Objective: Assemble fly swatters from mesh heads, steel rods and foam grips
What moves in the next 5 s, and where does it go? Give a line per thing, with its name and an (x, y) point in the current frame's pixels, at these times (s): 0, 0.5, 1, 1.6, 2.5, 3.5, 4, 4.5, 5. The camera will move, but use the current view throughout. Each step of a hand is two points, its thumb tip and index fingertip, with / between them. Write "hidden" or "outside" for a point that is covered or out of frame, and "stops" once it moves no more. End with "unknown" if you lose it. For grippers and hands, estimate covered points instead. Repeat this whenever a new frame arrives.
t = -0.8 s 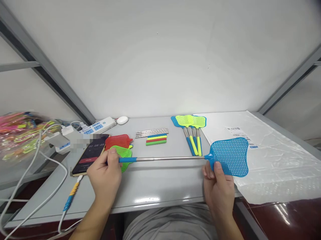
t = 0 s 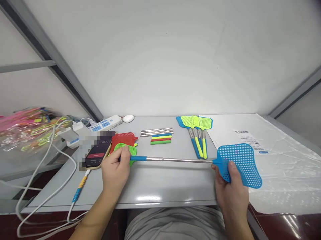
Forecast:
blue telescopic fly swatter: (193, 161) (190, 163) (191, 161) (191, 133) (198, 131) stops
green mesh swatter head: (125, 151) (125, 151) (125, 151) (125, 151) (125, 151) (125, 151) (125, 151) (125, 151) (103, 163)
right hand: (231, 162)/(230, 159) (205, 166)/(208, 161) (203, 160)/(204, 158) (194, 163)/(192, 153) (227, 170)/(220, 169) (214, 165)/(207, 167) (207, 165)/(202, 169) (196, 169)/(193, 170) (176, 183)/(172, 167)

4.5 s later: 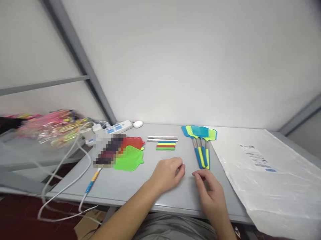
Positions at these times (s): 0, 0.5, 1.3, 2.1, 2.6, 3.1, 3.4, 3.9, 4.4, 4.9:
green mesh swatter head: (128, 159) (127, 160) (144, 169) (144, 169) (144, 169) (144, 169) (144, 169) (149, 173) (141, 166) (150, 171)
left hand: (183, 166)/(180, 173) (144, 168)/(146, 167) (188, 180)/(191, 163) (201, 171)/(202, 156) (209, 167)/(210, 153) (207, 167)/(208, 152) (201, 169)/(203, 154) (148, 165)/(153, 158) (152, 174)/(157, 174) (156, 153)/(156, 154)
right hand: (197, 177)/(194, 178) (176, 189)/(174, 173) (202, 171)/(212, 159) (208, 170)/(209, 162) (212, 171)/(209, 162) (210, 171)/(209, 162) (209, 172)/(210, 164) (174, 151)/(173, 149) (156, 135)/(157, 136) (157, 136)/(157, 137)

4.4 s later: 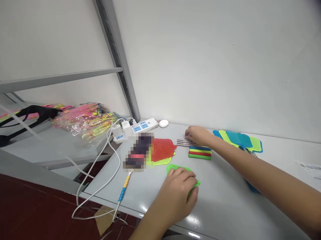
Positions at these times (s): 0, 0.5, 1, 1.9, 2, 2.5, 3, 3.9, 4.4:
green mesh swatter head: (180, 175) (193, 185) stops
green foam grip: (200, 157) (200, 157) (202, 159) (229, 183) (230, 184) (238, 184) (248, 192) hidden hidden
telescopic steel rod: (191, 141) (191, 139) (210, 132) (291, 168) (290, 168) (252, 168) (220, 158) (239, 165) (236, 162)
left hand: (196, 188)/(199, 188) (194, 160)/(192, 160) (197, 161)/(196, 161) (250, 191)/(240, 186) (251, 192)/(242, 187) (255, 188)/(251, 188) (227, 158)/(239, 160) (272, 175)/(273, 179) (268, 172)/(266, 188)
right hand: (186, 136)/(187, 137) (188, 138)/(187, 139) (217, 126)/(213, 125) (310, 169)/(302, 163) (306, 169)/(298, 166) (272, 180)/(257, 169) (268, 205)/(253, 209) (241, 201)/(233, 202) (241, 199)/(228, 192)

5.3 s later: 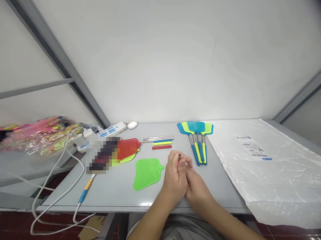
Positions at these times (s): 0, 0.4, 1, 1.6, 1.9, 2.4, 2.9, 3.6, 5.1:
green mesh swatter head: (148, 173) (148, 173) (148, 173) (158, 179) (178, 178) (183, 162) (235, 149) (224, 156) (225, 161)
green foam grip: hidden (174, 171) (163, 183) (123, 201) hidden hidden hidden hidden (156, 164)
telescopic steel rod: (180, 158) (152, 162) (140, 169) (128, 163) (155, 172) (161, 171) (199, 151) (185, 158) (187, 162)
left hand: (182, 158)/(190, 166) (147, 162)/(160, 167) (139, 168)/(150, 170) (128, 168)/(140, 165) (154, 176)/(163, 173) (159, 176)/(168, 173) (196, 156)/(201, 154) (183, 162)/(183, 159) (187, 165)/(185, 162)
right hand: (180, 173)/(171, 168) (178, 178)/(177, 181) (173, 190)/(178, 200) (155, 196)/(155, 179) (171, 190)/(174, 172) (181, 159)/(184, 161) (237, 151)/(230, 154) (217, 163)/(214, 173) (212, 167)/(207, 177)

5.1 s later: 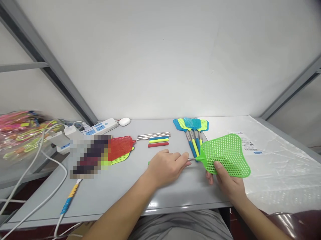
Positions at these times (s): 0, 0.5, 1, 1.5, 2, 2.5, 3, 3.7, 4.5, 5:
green mesh swatter head: (224, 156) (224, 157) (225, 158) (202, 152) (239, 165) (215, 144) (226, 136) (269, 149) (285, 149) (301, 148)
green foam grip: (154, 163) (156, 159) (157, 157) (134, 150) (136, 167) (134, 171) (131, 176) (139, 168) (121, 176) (118, 183)
telescopic steel rod: (188, 159) (189, 159) (189, 158) (166, 151) (176, 168) (177, 164) (181, 156) (186, 161) (190, 164) (197, 169)
left hand: (189, 162)/(185, 159) (191, 159)/(184, 160) (191, 159)/(185, 157) (172, 152)/(169, 150) (181, 168)/(179, 168) (168, 166)/(160, 182) (174, 160)/(171, 167) (172, 163)/(173, 165) (164, 170)/(161, 171) (162, 178)/(158, 180)
right hand: (213, 163)/(208, 173) (210, 164)/(204, 178) (209, 164)/(203, 176) (226, 168)/(233, 152) (196, 167)/(193, 171) (194, 159)/(188, 157) (195, 155)/(187, 152) (195, 160)/(194, 162) (209, 162)/(212, 165) (205, 170)/(209, 172)

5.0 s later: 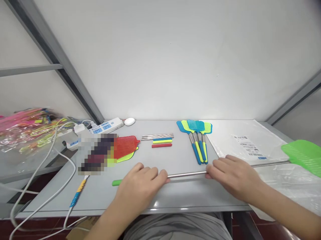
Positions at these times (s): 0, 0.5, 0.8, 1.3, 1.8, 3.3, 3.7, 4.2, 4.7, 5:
green mesh swatter head: (307, 157) outside hidden hidden hidden hidden hidden hidden (292, 155) (278, 155)
green foam grip: (124, 181) (129, 179) (115, 179) (124, 175) hidden (130, 170) (131, 169) (158, 176) (150, 172) (130, 166)
telescopic steel rod: (201, 173) (206, 167) (204, 169) (194, 171) (208, 172) (207, 166) (207, 167) (190, 175) (187, 170) (200, 161)
left hand: (166, 179)/(161, 181) (171, 173)/(167, 172) (158, 176)/(153, 176) (168, 174)/(160, 174) (152, 175)/(144, 176) (143, 172)/(135, 171) (145, 171)/(135, 171) (169, 181)/(157, 179) (161, 175)/(150, 173) (144, 168)/(135, 167)
right hand: (208, 174)/(212, 176) (208, 170)/(216, 171) (211, 170)/(215, 173) (200, 171)/(204, 172) (216, 171)/(219, 172) (218, 167)/(215, 165) (224, 166)/(217, 171) (206, 176)/(197, 176) (193, 171)/(195, 171) (213, 164)/(215, 163)

